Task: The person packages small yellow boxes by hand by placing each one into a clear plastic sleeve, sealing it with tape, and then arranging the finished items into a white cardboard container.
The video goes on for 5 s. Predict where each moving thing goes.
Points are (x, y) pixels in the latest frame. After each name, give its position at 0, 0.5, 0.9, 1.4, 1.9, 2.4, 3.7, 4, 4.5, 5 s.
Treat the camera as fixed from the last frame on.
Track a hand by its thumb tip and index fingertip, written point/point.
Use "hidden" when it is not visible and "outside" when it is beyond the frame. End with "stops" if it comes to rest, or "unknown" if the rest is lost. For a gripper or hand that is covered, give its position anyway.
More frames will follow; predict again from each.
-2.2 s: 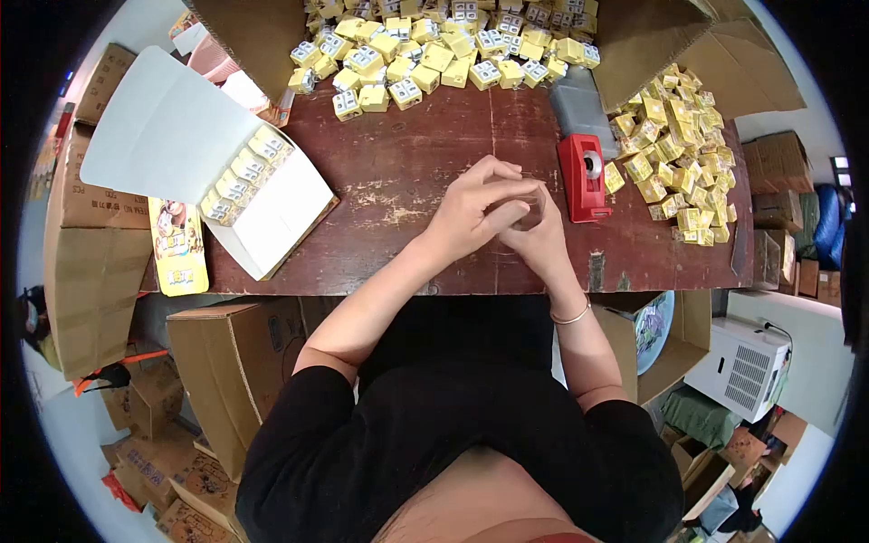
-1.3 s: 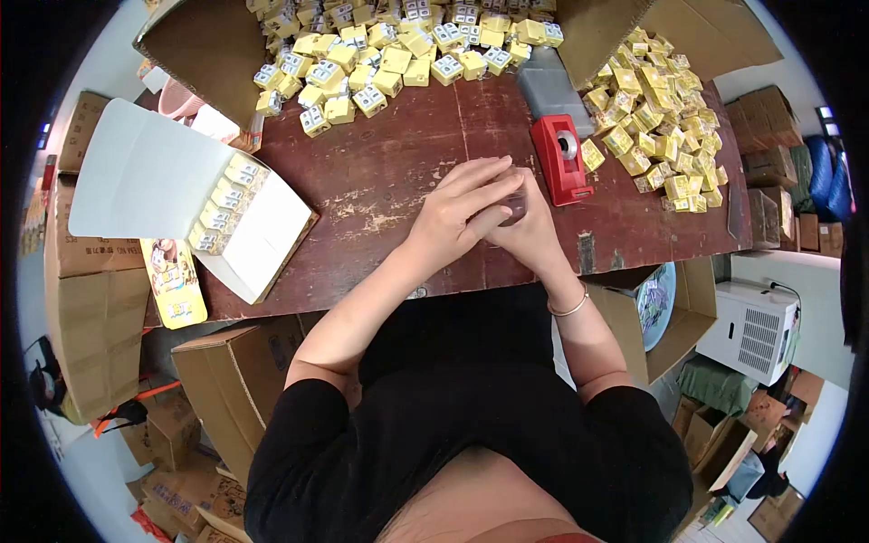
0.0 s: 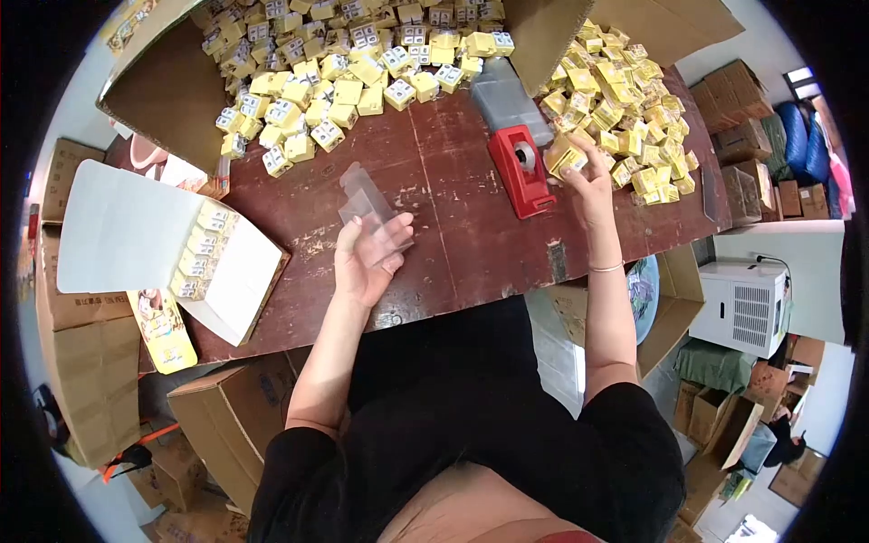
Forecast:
clear plastic sleeve: (373, 217) (367, 227) (377, 234) (366, 233) (358, 239) (326, 257) (381, 249) (375, 258) (403, 246) (404, 255)
small yellow box: (565, 157) (456, 213) (378, 205) (377, 216) (351, 238) (326, 290) (376, 274) hidden hidden hidden
yellow keychain cube: (327, 134) (327, 134) (327, 134) (327, 134) (327, 134) (325, 135) (391, 239) (386, 247) (411, 240) (414, 248)
left hand: (349, 218)/(382, 213) (379, 251)/(362, 217) (391, 267)/(378, 232) (383, 260)/(366, 220) (379, 243)/(350, 226) (319, 286)/(321, 265) (402, 265)/(387, 233) (405, 271)/(377, 223) (398, 241)/(398, 218) (396, 237)/(390, 219)
right hand: (561, 169)/(574, 131) (464, 225)/(461, 198) (403, 217)/(378, 185) (404, 224)/(375, 192) (383, 246)/(373, 232) (322, 150)/(314, 132) (406, 242)/(362, 230) (388, 262)/(372, 255) (417, 231)/(419, 231) (388, 275)/(394, 213)

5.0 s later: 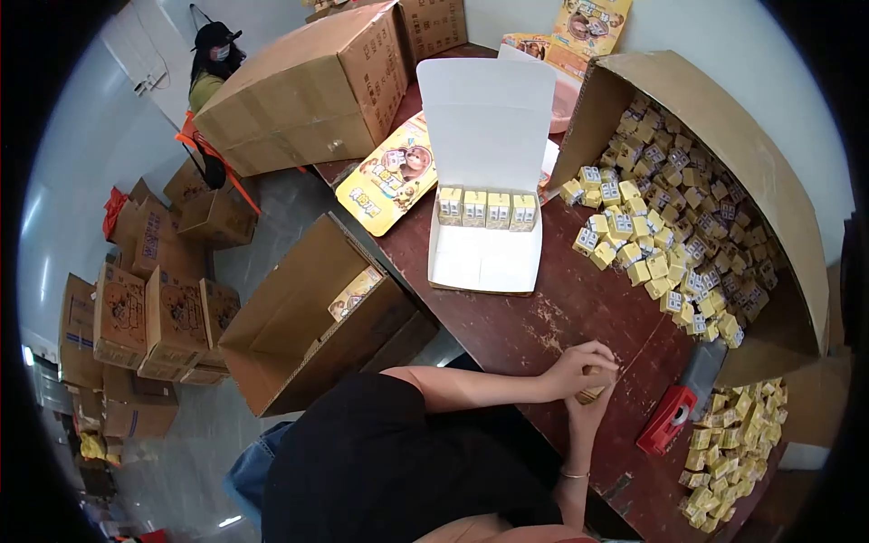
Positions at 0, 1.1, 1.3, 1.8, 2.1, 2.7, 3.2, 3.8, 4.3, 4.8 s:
clear plastic sleeve: (591, 390) (624, 414) (630, 421) (632, 451) (632, 450) (637, 433) (632, 438) (638, 449) (638, 419) (613, 397)
small yellow box: hidden hidden (623, 433) hidden hidden hidden (622, 436) (641, 451) (642, 422) (618, 396)
yellow keychain cube: (591, 391) (633, 414) (639, 417) (638, 453) (637, 452) (642, 434) (643, 441) hidden hidden hidden
left hand: (607, 380)/(615, 368) (625, 416)/(649, 404) (622, 437)/(650, 403) (618, 459)/(642, 444) (618, 457)/(643, 444) (625, 432)/(651, 421) (623, 452)/(655, 408) (624, 460)/(649, 445) (626, 429)/(647, 409) (606, 411)/(617, 390)
right hand: (566, 386)/(608, 363) (599, 409)/(640, 392) (615, 449)/(649, 430) (662, 441)/(662, 441) (646, 456)/(643, 451) (632, 445)/(626, 446) (629, 445)/(641, 439) (661, 442)/(662, 441) (644, 454)/(642, 450) (619, 398)/(635, 389)

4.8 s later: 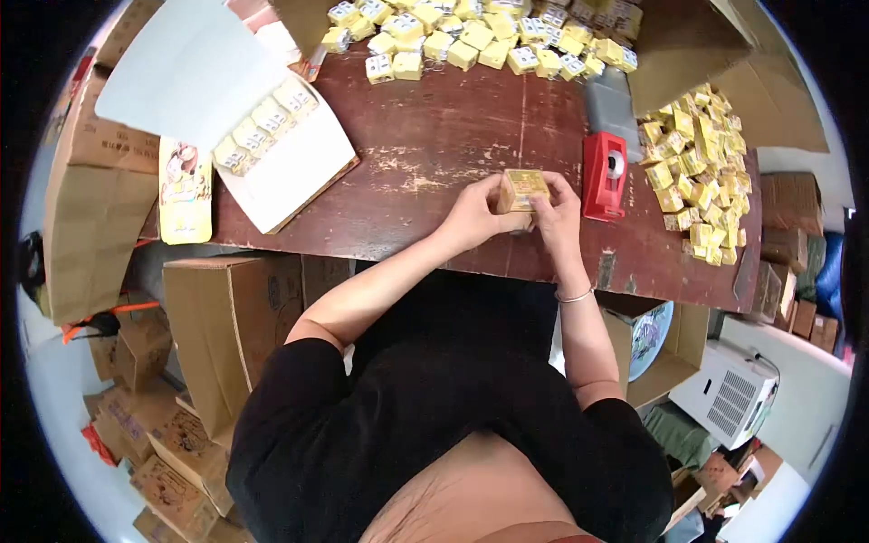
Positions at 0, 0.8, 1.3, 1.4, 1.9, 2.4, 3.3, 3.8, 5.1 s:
clear plastic sleeve: (521, 191) (308, 114) stops
small yellow box: (525, 187) (300, 119) hidden hidden hidden hidden hidden hidden hidden
clear plastic sleeve: hidden (605, 92) (605, 92) (607, 96) (601, 97) (495, 152) (509, 189) (522, 198) (529, 198)
left hand: (523, 212)/(519, 182) (307, 129)/(291, 103) (399, 121)/(386, 90) (439, 124)/(435, 96) (494, 129)/(504, 134) (493, 165)/(500, 159) (505, 178)/(504, 140) (519, 184)/(532, 172) (531, 184)/(539, 174)
right hand: (528, 189)/(540, 168) (575, 111)/(589, 108) (597, 110)/(619, 114) (598, 110)/(620, 110) (592, 110)/(597, 103) (520, 193)/(531, 158) (517, 183)/(523, 148) (500, 216)/(509, 171) (506, 221)/(513, 173)

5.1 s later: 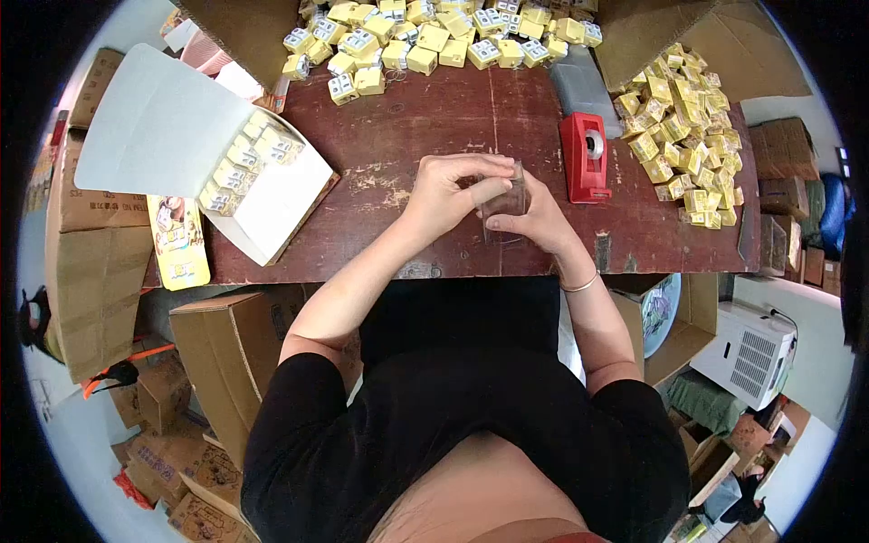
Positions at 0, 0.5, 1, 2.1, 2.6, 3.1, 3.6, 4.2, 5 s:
clear plastic sleeve: (502, 198) (527, 200) (524, 143) (480, 180) (453, 165) (425, 179) (389, 174) (437, 187) (450, 180)
small yellow box: (644, 147) (644, 147) (644, 147) (501, 147) (454, 171) (413, 197) (384, 200) (434, 208) (453, 199)
yellow keychain cube: (483, 53) (483, 53) (483, 53) (483, 53) (483, 53) (483, 53) (488, 125) (461, 166) (454, 168)
left hand: (504, 183)/(510, 171) (513, 216)/(523, 201) (548, 178)/(538, 133) (487, 208)/(477, 174) (465, 191)/(439, 154) (425, 194)/(415, 171) (381, 187)/(390, 175) (436, 213)/(441, 181) (456, 195)/(445, 163)
right hand: (487, 223)/(488, 172) (500, 220)/(507, 172) (562, 196)/(566, 165) (511, 165)/(501, 126) (480, 195)/(470, 167) (446, 133)/(435, 133) (483, 132)/(480, 111) (473, 176)/(442, 158) (490, 144)/(483, 153)

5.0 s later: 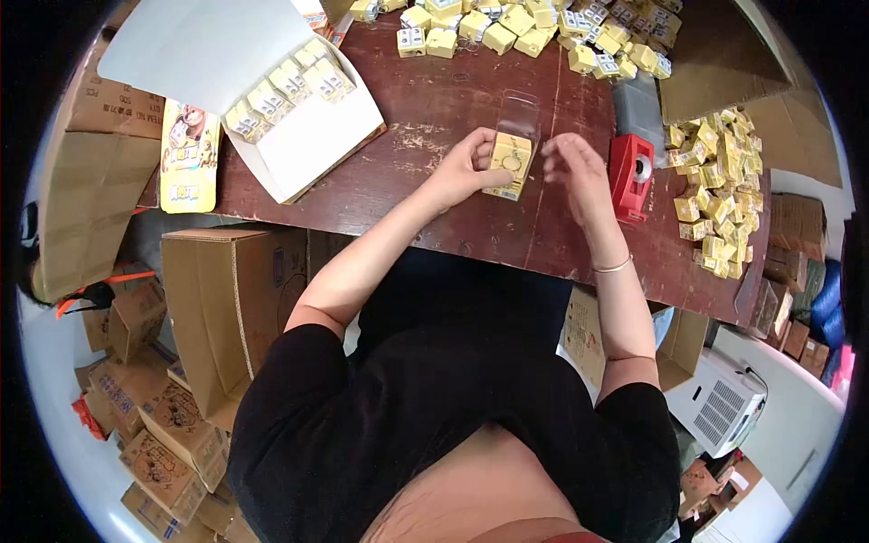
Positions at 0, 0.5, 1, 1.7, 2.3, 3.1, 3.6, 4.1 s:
clear plastic sleeve: (509, 163) (511, 183) (512, 183) (565, 207) (595, 225) (597, 245) (614, 229) (617, 228)
small yellow box: (504, 182) (511, 190) (518, 199) (573, 220) (606, 240) (605, 257) hidden hidden
yellow keychain cube: (512, 152) (511, 183) (508, 172) (565, 201) (594, 221) (600, 239) (614, 228) (617, 229)
left hand: (511, 179)/(506, 144) (491, 175)/(508, 142) (524, 184)/(526, 156) (572, 198)/(584, 180) (604, 210)/(612, 199) (602, 244)/(623, 221) stops
right hand: (559, 140)/(549, 146) (523, 176)/(520, 183) (501, 211)/(529, 153) (531, 213)/(575, 163) (563, 230)/(609, 191) (566, 248)/(606, 209) (637, 208)/(639, 204) (629, 226)/(624, 224)

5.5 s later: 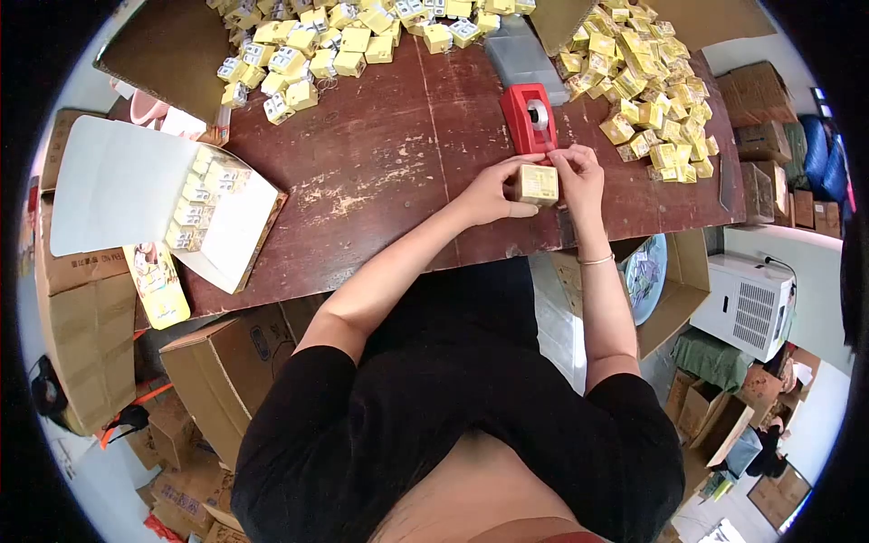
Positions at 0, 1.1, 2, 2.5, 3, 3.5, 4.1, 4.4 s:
clear plastic sleeve: (535, 185) (441, 179) (214, 202) (206, 203) stops
small yellow box: (539, 183) (441, 173) hidden hidden hidden hidden hidden hidden
clear plastic sleeve: hidden hidden (504, 44) (492, 56) (381, 152) (393, 163) (391, 160) (395, 169)
left hand: (535, 210)/(544, 155) (448, 206)/(431, 171) (227, 204)/(193, 210) (339, 133)/(348, 123) (384, 167)/(395, 152) (386, 177)/(376, 176) (391, 167)/(376, 127) (396, 179)/(389, 151)
right hand: (549, 156)/(549, 154) (436, 193)/(446, 163) (499, 61)/(521, 57) (489, 52)/(497, 51) (422, 185)/(409, 147) (415, 196)/(396, 129) (406, 157)/(411, 112) (405, 166)/(416, 116)

